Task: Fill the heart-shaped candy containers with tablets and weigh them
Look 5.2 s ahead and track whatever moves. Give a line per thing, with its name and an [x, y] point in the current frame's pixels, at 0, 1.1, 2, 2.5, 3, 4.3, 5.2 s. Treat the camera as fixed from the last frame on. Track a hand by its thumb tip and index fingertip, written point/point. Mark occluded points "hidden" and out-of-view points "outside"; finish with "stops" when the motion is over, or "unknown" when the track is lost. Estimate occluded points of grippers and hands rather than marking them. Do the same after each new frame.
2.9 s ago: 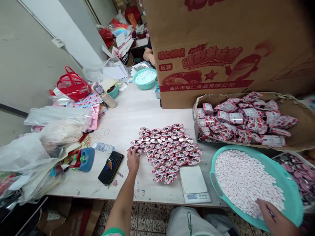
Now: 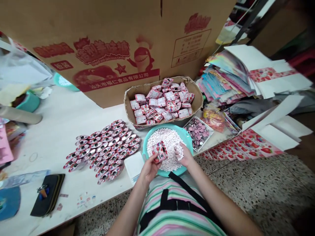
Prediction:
pink heart-shaped candy container: [159, 151] [169, 156] [170, 156] [170, 154] [172, 157] [167, 159] [171, 157]
left hand: [158, 154]/[157, 152] [170, 160]/[170, 150] [173, 161]/[171, 151] [174, 159]/[171, 150] [176, 161]/[174, 152] [169, 166]/[168, 154] [174, 162]/[171, 152]
right hand: [178, 142]/[177, 147] [180, 134]/[177, 139] [179, 139]/[179, 147] [179, 139]/[178, 147] [179, 139]/[179, 147] [177, 142]/[174, 146] [178, 141]/[175, 144]

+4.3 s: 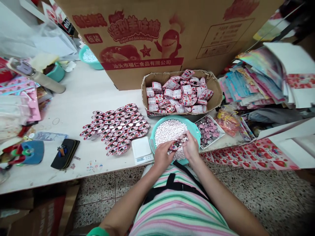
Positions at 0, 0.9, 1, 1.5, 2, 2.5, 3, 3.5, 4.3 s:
pink heart-shaped candy container: [174, 146] [178, 145] [176, 145] [144, 146] [139, 147] stops
left hand: [175, 151]/[176, 141] [180, 150]/[180, 140] [179, 149]/[178, 140] [147, 149]/[141, 144] [140, 150]/[137, 145] [138, 168]/[130, 164] [134, 179]/[130, 176] [127, 175]/[123, 171] [118, 195]/[114, 193]
right hand: [188, 130]/[184, 135] [190, 130]/[186, 133] [194, 129]/[190, 131] [201, 135]/[200, 137] [197, 137]/[196, 140] [188, 144]/[188, 146] [181, 147]/[182, 150] [165, 147]/[166, 144] [137, 150]/[136, 149]

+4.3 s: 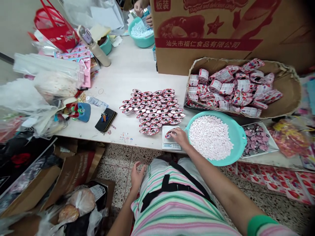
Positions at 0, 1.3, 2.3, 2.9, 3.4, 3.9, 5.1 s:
left hand: [145, 166]/[140, 163] [152, 152]/[150, 150] [146, 158]/[145, 157] [145, 159]/[143, 157] [145, 160]/[143, 158] [140, 169]/[138, 169] [141, 166]/[140, 166]
right hand: [170, 134]/[169, 133] [203, 146]/[205, 143] [204, 145]/[204, 145] [206, 148]/[204, 147] [200, 138]/[199, 137] [172, 131]/[171, 132] [176, 133]/[173, 131]

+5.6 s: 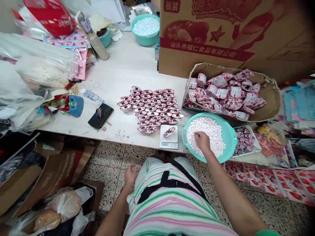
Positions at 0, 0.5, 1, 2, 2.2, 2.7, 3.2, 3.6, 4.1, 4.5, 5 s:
left hand: [137, 166]/[135, 166] [141, 156]/[139, 156] [145, 153]/[142, 152] [143, 155]/[141, 155] [142, 156]/[141, 156] [140, 161]/[139, 161] [139, 164]/[137, 165] [142, 155]/[140, 155] [148, 147]/[147, 147] [146, 151]/[144, 151] [142, 157]/[141, 157]
right hand: [195, 135]/[193, 134] [195, 139]/[193, 137] [195, 141]/[194, 140] [197, 141]/[196, 141] [198, 138]/[197, 138] [179, 129]/[177, 128] [194, 138]/[196, 137] [195, 136]/[196, 142] [207, 135]/[208, 137] [199, 131]/[199, 130] [178, 125]/[177, 125]

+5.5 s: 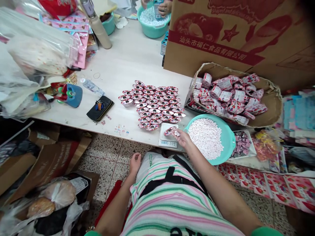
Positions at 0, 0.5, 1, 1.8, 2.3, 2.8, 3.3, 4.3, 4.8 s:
pink heart-shaped candy container: [169, 132] [169, 132] [169, 132] [169, 132] [169, 132] [169, 132] [169, 132] [171, 130] [127, 121]
left hand: [141, 155]/[140, 155] [139, 156]/[139, 156] [137, 163]/[137, 163] [137, 163]/[137, 163] [137, 162]/[137, 162] [137, 162]/[136, 162] [137, 161]/[137, 161] [175, 138]/[173, 127] [129, 123]/[127, 117]
right hand: [174, 129]/[176, 129] [180, 119]/[180, 125] [180, 118]/[178, 126] [179, 120]/[176, 127] [181, 119]/[179, 127] [179, 120]/[177, 127] [186, 120]/[183, 128] [199, 149]/[199, 149] unknown

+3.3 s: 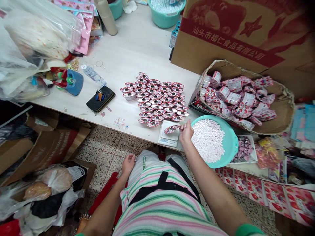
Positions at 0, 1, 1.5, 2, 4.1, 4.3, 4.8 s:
pink heart-shaped candy container: [171, 129] [172, 128] [128, 114] [127, 94] hidden hidden hidden
pink heart-shaped candy container: hidden hidden hidden hidden [224, 137] [218, 139] [207, 139]
left hand: [135, 156]/[134, 156] [176, 137]/[175, 126] [129, 116]/[128, 110] [129, 98]/[128, 92] [224, 137]/[219, 135] [220, 135]/[215, 133] [210, 140]/[204, 135]
right hand: [189, 119]/[186, 127] [200, 150]/[199, 150] unknown

